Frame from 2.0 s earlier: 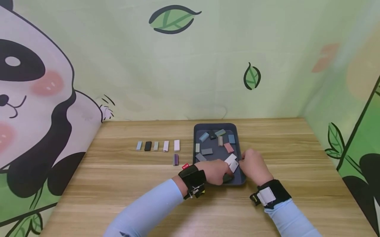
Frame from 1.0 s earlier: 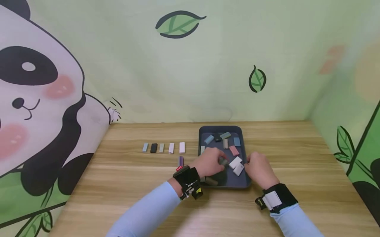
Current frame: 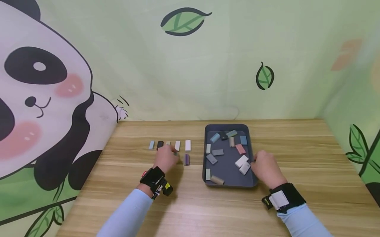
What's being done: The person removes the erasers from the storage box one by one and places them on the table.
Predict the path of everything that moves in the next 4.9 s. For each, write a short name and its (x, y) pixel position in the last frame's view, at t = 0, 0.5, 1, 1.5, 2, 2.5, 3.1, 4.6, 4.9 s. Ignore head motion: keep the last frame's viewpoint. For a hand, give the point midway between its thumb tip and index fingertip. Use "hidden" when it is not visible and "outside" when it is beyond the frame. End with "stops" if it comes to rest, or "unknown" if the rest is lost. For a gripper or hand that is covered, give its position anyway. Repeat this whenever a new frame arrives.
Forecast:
gray eraser: (218, 152) (218, 152) (218, 152) hidden hidden hidden hidden (166, 154) (167, 154)
left hand: (176, 152) (177, 154) (190, 136) (220, 142) (220, 150) (220, 152) (217, 148) (166, 154) (166, 154)

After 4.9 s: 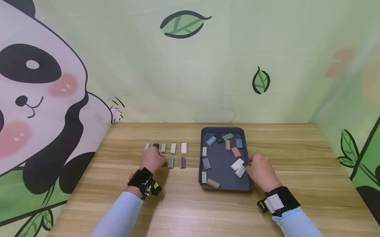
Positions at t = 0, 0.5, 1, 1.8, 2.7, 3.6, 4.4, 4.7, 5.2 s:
tan eraser: (213, 184) (213, 184) (213, 184) (220, 181) (200, 149) (152, 154) hidden hidden (151, 161)
left hand: (162, 157) (183, 143) (214, 170) (217, 174) (200, 147) (154, 150) (156, 144) (175, 127) (213, 132)

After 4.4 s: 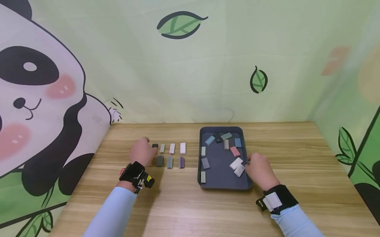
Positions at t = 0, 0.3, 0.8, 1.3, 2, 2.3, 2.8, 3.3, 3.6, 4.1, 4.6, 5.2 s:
light blue eraser: (210, 140) (210, 140) hidden hidden hidden (214, 140) (168, 131) (140, 150) (142, 155) (143, 157) (143, 159) (142, 161)
left hand: (155, 144) (173, 127) (212, 131) (213, 142) (214, 141) (207, 139) (169, 130) (142, 148) (144, 152) (145, 155) (154, 138) (195, 140)
right hand: (240, 159) (240, 159) (241, 159) (241, 159) (241, 159) (240, 159) (240, 159) (239, 159) (239, 159) (240, 159) (241, 151) (234, 148)

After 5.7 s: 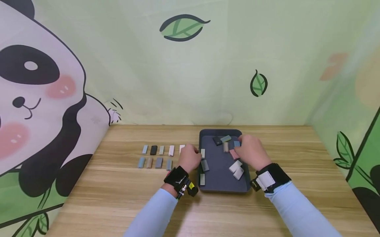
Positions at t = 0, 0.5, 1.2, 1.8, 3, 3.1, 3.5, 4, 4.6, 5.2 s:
dark gray storage tray: (223, 161) (223, 161) (223, 161) (221, 160) (215, 158) stops
right hand: (231, 141) (224, 144) (224, 150) (223, 151) (248, 143) (248, 144) (247, 145) (248, 145) (216, 138) (211, 144)

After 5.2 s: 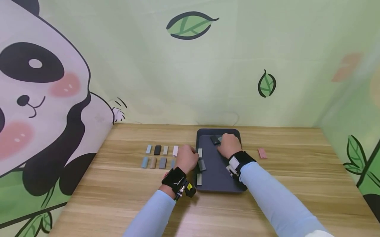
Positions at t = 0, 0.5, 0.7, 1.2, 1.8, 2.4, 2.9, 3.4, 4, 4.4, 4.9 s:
right hand: (216, 144) (219, 145) (223, 141) (267, 138) (266, 146) (264, 148) (243, 133) (213, 137) (207, 141) (206, 143) (210, 147)

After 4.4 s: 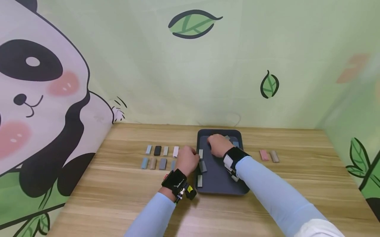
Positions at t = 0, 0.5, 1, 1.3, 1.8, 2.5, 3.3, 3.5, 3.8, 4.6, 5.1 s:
black eraser: hidden hidden (231, 141) (261, 140) (284, 154) (283, 156) stops
right hand: (207, 144) (211, 148) (227, 141) (253, 138) (274, 148) (273, 150) (252, 140) (234, 146) (222, 158) (224, 161) (225, 161)

